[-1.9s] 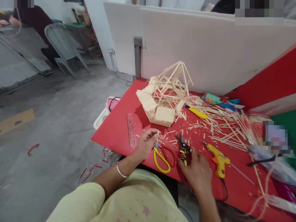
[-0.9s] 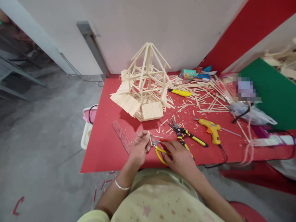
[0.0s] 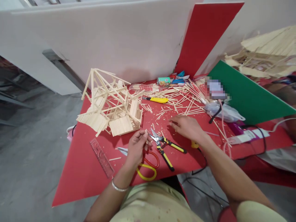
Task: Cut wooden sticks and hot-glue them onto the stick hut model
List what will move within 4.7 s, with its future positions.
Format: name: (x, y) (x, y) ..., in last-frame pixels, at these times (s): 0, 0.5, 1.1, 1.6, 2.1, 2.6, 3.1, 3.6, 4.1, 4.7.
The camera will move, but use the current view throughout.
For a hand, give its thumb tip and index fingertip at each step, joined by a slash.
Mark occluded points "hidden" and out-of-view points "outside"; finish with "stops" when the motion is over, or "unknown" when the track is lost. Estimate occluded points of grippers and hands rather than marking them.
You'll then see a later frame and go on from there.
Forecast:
yellow utility knife: (158, 99) (158, 99) (154, 99) (172, 116) (160, 146) (160, 151) (158, 149) (159, 112) stops
short wooden stick: (146, 134) (143, 133) (144, 133) (145, 134) (141, 144) (139, 150) (133, 155) (119, 160) (108, 149) (105, 134)
left hand: (148, 133)/(147, 134) (143, 132)/(143, 134) (145, 133)/(146, 135) (145, 134)/(146, 135) (143, 145)/(144, 147) (142, 151)/(143, 152) (135, 159)/(134, 161) (118, 154)/(122, 154) (105, 145)/(110, 144) (100, 137)/(107, 134)
right hand: (170, 123)/(169, 122) (160, 135)/(159, 134) (158, 102)/(156, 98) (170, 122)/(168, 116) (165, 154)/(160, 141) (165, 158)/(161, 147) (162, 152)/(156, 143) (160, 113)/(162, 109) (115, 158)/(110, 154) (114, 141)/(104, 139)

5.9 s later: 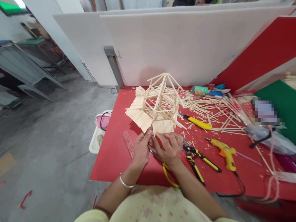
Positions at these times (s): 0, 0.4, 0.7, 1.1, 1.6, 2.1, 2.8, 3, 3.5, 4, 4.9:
short wooden stick: (154, 129) (154, 129) (154, 129) (154, 129) (154, 128) (153, 128) (153, 128) (153, 128) (153, 129) (153, 129) (149, 134)
left hand: (152, 131)/(153, 131) (152, 131)/(154, 130) (152, 132)/(154, 129) (151, 132)/(152, 130) (152, 131)/(153, 128) (154, 131)/(153, 128) (154, 131)/(153, 128) (154, 131)/(152, 128) (153, 131)/(152, 129) (153, 131)/(153, 129) (149, 137)/(150, 136)

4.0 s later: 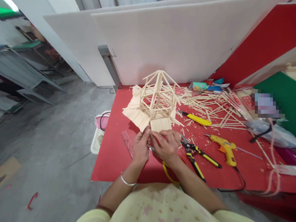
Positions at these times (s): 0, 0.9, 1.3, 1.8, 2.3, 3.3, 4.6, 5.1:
yellow utility knife: (197, 119) (197, 119) (197, 119) (197, 119) (192, 117) (209, 156) (190, 166) (190, 168)
short wooden stick: (151, 128) (147, 134) (161, 146) (180, 152) (187, 149) (188, 149) (168, 159) (167, 161)
left hand: (150, 130)/(150, 128) (146, 136)/(148, 135) (164, 147)/(164, 143) (182, 149)/(182, 147) (189, 147)/(190, 147) (195, 150)/(192, 156) (175, 161)/(173, 165) (174, 163)/(172, 166)
right hand: (154, 136)/(153, 133) (155, 138)/(154, 135) (169, 159)/(165, 159) (203, 159)/(203, 154) (199, 120)/(198, 116) (211, 162)/(209, 149) (193, 169)/(188, 158) (192, 171)/(187, 160)

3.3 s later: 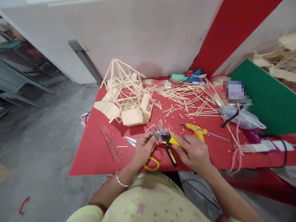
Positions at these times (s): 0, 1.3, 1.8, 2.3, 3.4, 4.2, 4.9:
yellow utility knife: (172, 140) (155, 150) (154, 151) (182, 124) (156, 101) stops
yellow hot glue gun: (197, 131) (197, 131) (197, 131) hidden (197, 132) (139, 108) (137, 106)
short wooden stick: (153, 134) (135, 146) (135, 147) (135, 149) (132, 136) (119, 122) (120, 119)
left hand: (157, 135)/(157, 142) (139, 147)/(141, 151) (139, 148)/(140, 152) (134, 149)/(137, 152) (132, 138)/(134, 141) (119, 126)/(121, 129) (120, 123)/(121, 126)
right hand: (175, 145)/(172, 133) (159, 153)/(154, 143) (159, 155)/(153, 145) (184, 125)/(184, 114) (198, 140)/(202, 138) (137, 117)/(147, 112) (138, 115)/(145, 108)

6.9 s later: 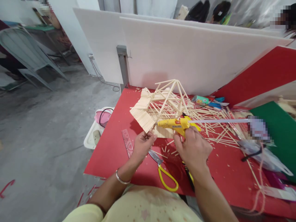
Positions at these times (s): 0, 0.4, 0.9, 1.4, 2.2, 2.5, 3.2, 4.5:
yellow hot glue gun: (180, 125) (181, 125) (184, 127) (226, 151) (181, 130) (181, 129) (180, 135) (180, 134)
right hand: (178, 132)/(185, 128) (178, 133)/(185, 131) (178, 136)/(190, 134) (219, 161)/(230, 168) (179, 137)/(188, 131) (178, 136)/(187, 130) (180, 142)/(188, 137) (179, 140)/(186, 136)

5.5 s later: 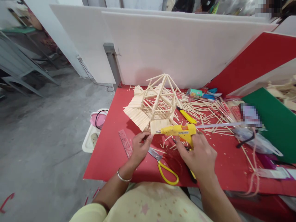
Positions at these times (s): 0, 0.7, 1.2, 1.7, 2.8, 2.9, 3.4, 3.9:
yellow hot glue gun: (183, 131) (179, 132) (219, 140) hidden (213, 147) stops
left hand: (152, 136)/(153, 138) (151, 136)/(152, 137) (151, 138)/(152, 135) (151, 140)/(151, 129) (151, 142)/(152, 133) (151, 142)/(152, 133) (151, 141)/(151, 133) (158, 150)/(157, 150)
right hand: (180, 140)/(189, 140) (175, 140)/(184, 139) (209, 148)/(216, 152) unknown

